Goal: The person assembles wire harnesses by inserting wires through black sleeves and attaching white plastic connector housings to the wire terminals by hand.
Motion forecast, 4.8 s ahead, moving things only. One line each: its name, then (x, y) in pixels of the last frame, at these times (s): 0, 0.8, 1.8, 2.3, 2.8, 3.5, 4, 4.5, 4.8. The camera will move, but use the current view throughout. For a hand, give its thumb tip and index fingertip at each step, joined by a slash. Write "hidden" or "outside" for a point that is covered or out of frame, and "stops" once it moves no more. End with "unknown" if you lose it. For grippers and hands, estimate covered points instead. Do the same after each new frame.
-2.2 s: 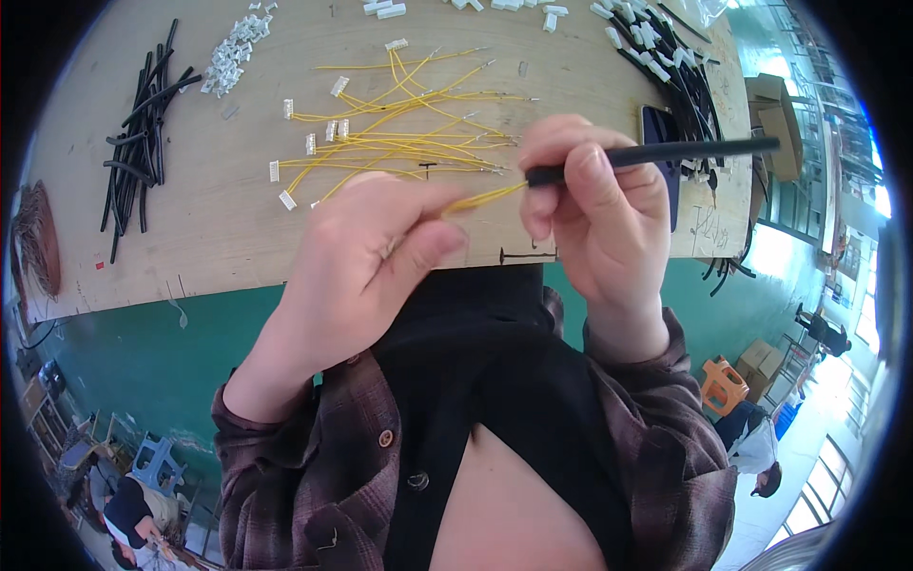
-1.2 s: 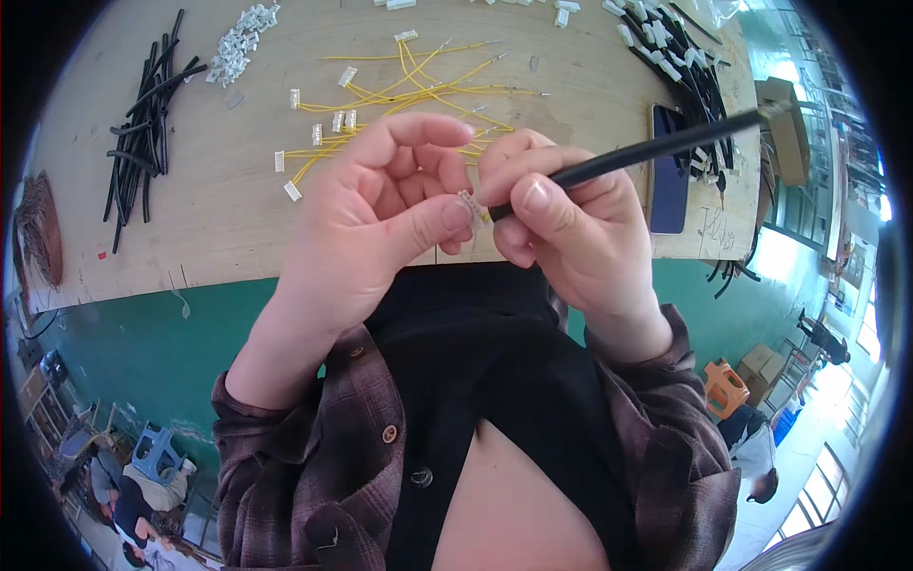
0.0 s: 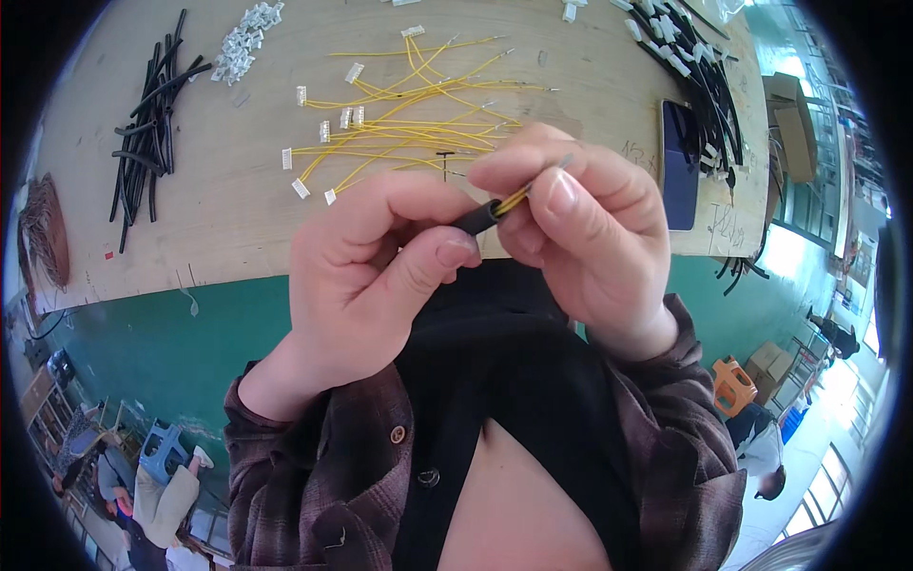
black sleeve tube: (472, 223) hidden hidden (406, 255) hidden hidden hidden (469, 218) (453, 211)
yellow wire pair with plug: (514, 200) (508, 205) (488, 201) (447, 191) (457, 181) (472, 192) (477, 210) (488, 216) hidden
white connector housing: hidden hidden hidden (565, 18) (512, 120) (504, 160) (495, 196) (509, 195) (489, 221)
left hand: (460, 240)/(466, 208) (487, 223)/(497, 200) (481, 217)/(469, 208) (437, 192)/(439, 188) (449, 198)/(445, 190) (464, 213)/(458, 209) (472, 223)/(468, 220) (469, 220)/(475, 202) (470, 223)/(473, 215)
right hand: (556, 181)/(484, 172) (545, 171)/(529, 186) (502, 186)/(513, 190) (564, 14)/(565, 24) (545, 91)/(507, 92) (538, 134)/(505, 140) (527, 175)/(503, 172) (539, 150)/(492, 179) (506, 221)/(489, 201)

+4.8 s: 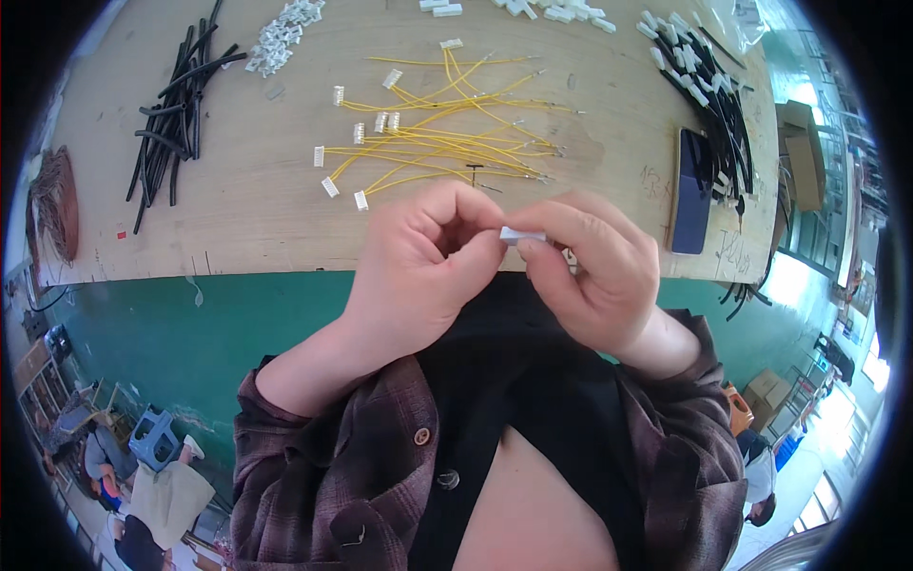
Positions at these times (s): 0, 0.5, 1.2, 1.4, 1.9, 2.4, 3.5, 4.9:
black sleeve tube: (487, 223) (464, 213) (435, 200) (449, 209) (516, 199) (523, 198) (545, 199) hidden
yellow wire pair with plug: hidden hidden hidden (384, 144) (467, 173) (505, 194) hidden hidden
white connector housing: (519, 236) (470, 189) (384, 127) (364, 127) (444, 162) (478, 185) (480, 181) hidden
small white retaining clip: hidden hidden (319, 9) (341, 28) (475, 172) (517, 196) (506, 190) hidden
left hand: (499, 236)/(504, 228) (455, 211)/(456, 206) (387, 138)/(394, 139) (369, 136)/(379, 130) (432, 159)/(438, 138) (467, 184)/(469, 163) (463, 178)/(469, 161) unknown
right hand: (535, 236)/(523, 217) (390, 54)/(394, 59) (326, 2)/(340, 1) (339, 0)/outside (468, 185)/(474, 153) (511, 207)/(511, 175) (505, 202)/(514, 171) unknown

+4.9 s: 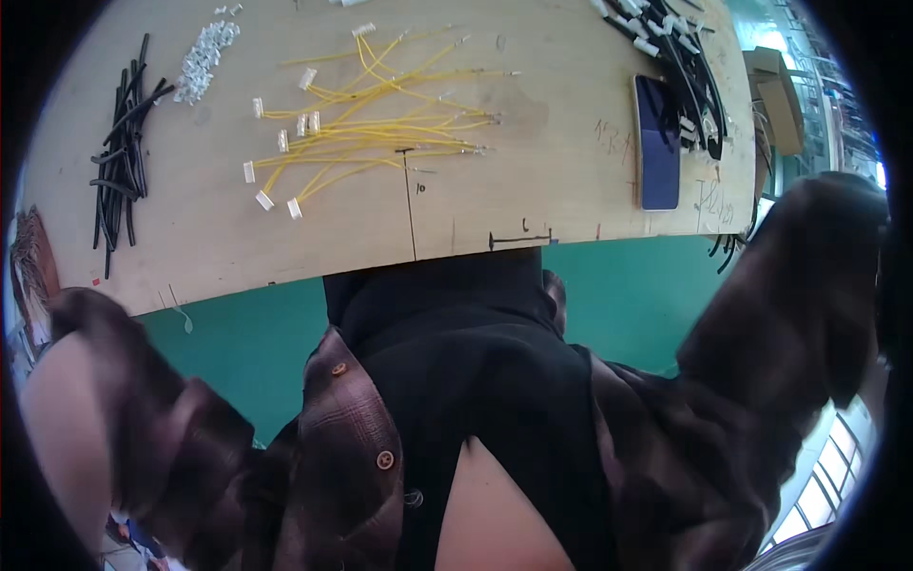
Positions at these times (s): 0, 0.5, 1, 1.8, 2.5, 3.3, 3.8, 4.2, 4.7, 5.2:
yellow wire pair with plug: (344, 101) (344, 101) (344, 101) (318, 110) (378, 270) (273, 243) (273, 224) (368, 212) (423, 214) (425, 205)
black sleeve tube: hidden hidden hidden hidden hidden (133, 90) (284, 58) (496, 81) (564, 90) (545, 87)

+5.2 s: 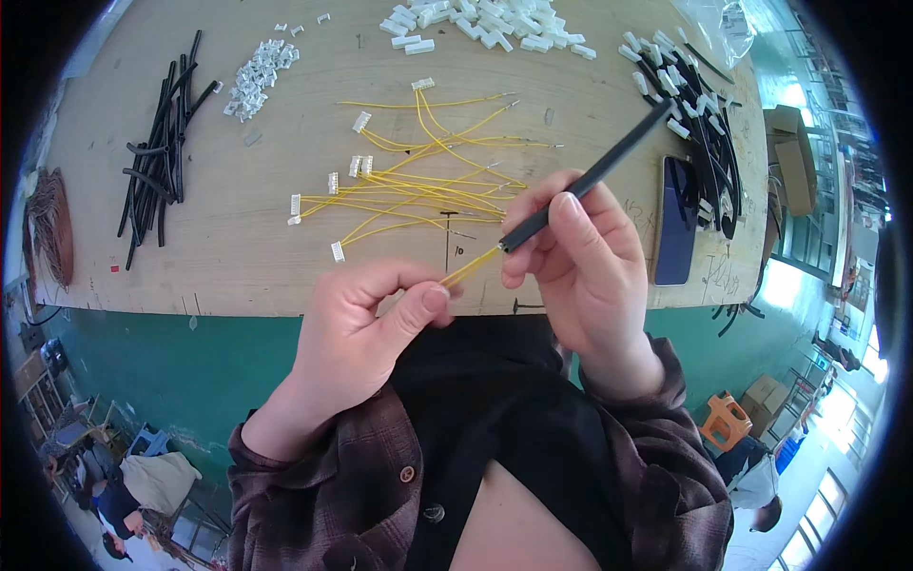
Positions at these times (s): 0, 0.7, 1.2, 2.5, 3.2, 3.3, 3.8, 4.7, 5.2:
yellow wire pair with plug: (469, 268) (465, 264) (471, 275) (468, 281) (462, 307) (461, 303) (398, 269) (423, 262) (430, 265)
black sleeve tube: (589, 178) (623, 184) (626, 195) (453, 296) (400, 320) (398, 321) (367, 335) hidden hidden
white connector housing: hidden hidden hidden hidden hidden hidden (496, 37) (470, 215) (472, 223)
left hand: (445, 293)/(450, 261) (426, 266)/(449, 270) (423, 283)/(431, 255) (453, 324)/(448, 281) (448, 335)/(452, 311) (448, 329)/(452, 307) (379, 285)/(388, 280) (408, 269)/(404, 276) (422, 279)/(413, 282)
right hand: (571, 199)/(541, 194) (568, 210)/(537, 204) (559, 224)/(528, 216) (504, 244)/(488, 249) (500, 283)/(492, 283) (499, 274)/(491, 285) (494, 26)/(500, 18) (492, 164)/(483, 187) (451, 236)/(484, 218)

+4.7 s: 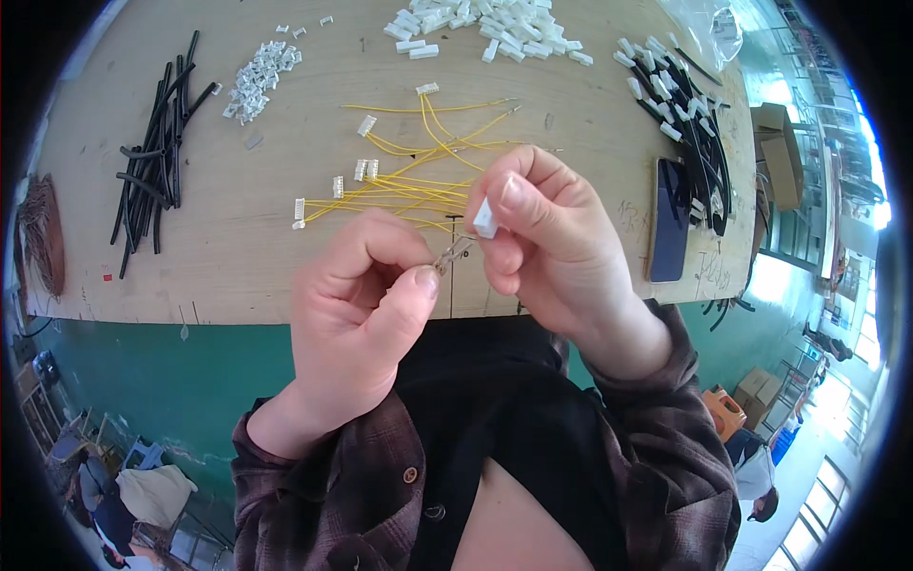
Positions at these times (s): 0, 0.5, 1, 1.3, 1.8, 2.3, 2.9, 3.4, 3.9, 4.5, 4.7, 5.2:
yellow wire pair with plug: (441, 264) (446, 268) (455, 273) (444, 292) hidden hidden (359, 230) (433, 254) (444, 265) (457, 278) (465, 275) (449, 224)
black sleeve tube: hidden hidden (397, 310) hidden hidden hidden (399, 243) (457, 251) (481, 270) (491, 281) (478, 283) (475, 235)
white connector housing: (486, 218) (489, 226) (462, 263) (456, 272) (442, 262) (476, 276) (336, 217) (407, 242) (424, 254) (432, 269) (432, 268) (435, 259)
small white retaining clip: hidden hidden hidden hidden hidden hidden hidden (441, 252) (453, 270) (468, 279) (497, 259) (461, 267)
left hand: (425, 272)/(423, 279) (437, 281)/(430, 284) (446, 284)/(440, 283) (434, 297)/(433, 292) (437, 273)/(434, 269) (446, 292)/(438, 271) (306, 211)/(327, 196) (374, 234)/(391, 219) (396, 250)/(401, 228) (401, 266)/(403, 244) (408, 269)/(405, 246) (404, 251)/(406, 238)
right hand: (509, 169)/(497, 191) (470, 238)/(499, 221) (472, 233)/(491, 231) (471, 226)/(476, 240) (456, 238)/(480, 230) (311, 64)/(323, 55) (326, 63)/(334, 61) (441, 268)/(443, 228) (450, 289)/(464, 242) (466, 300)/(476, 259) (486, 280)/(494, 247) (483, 281)/(475, 270)

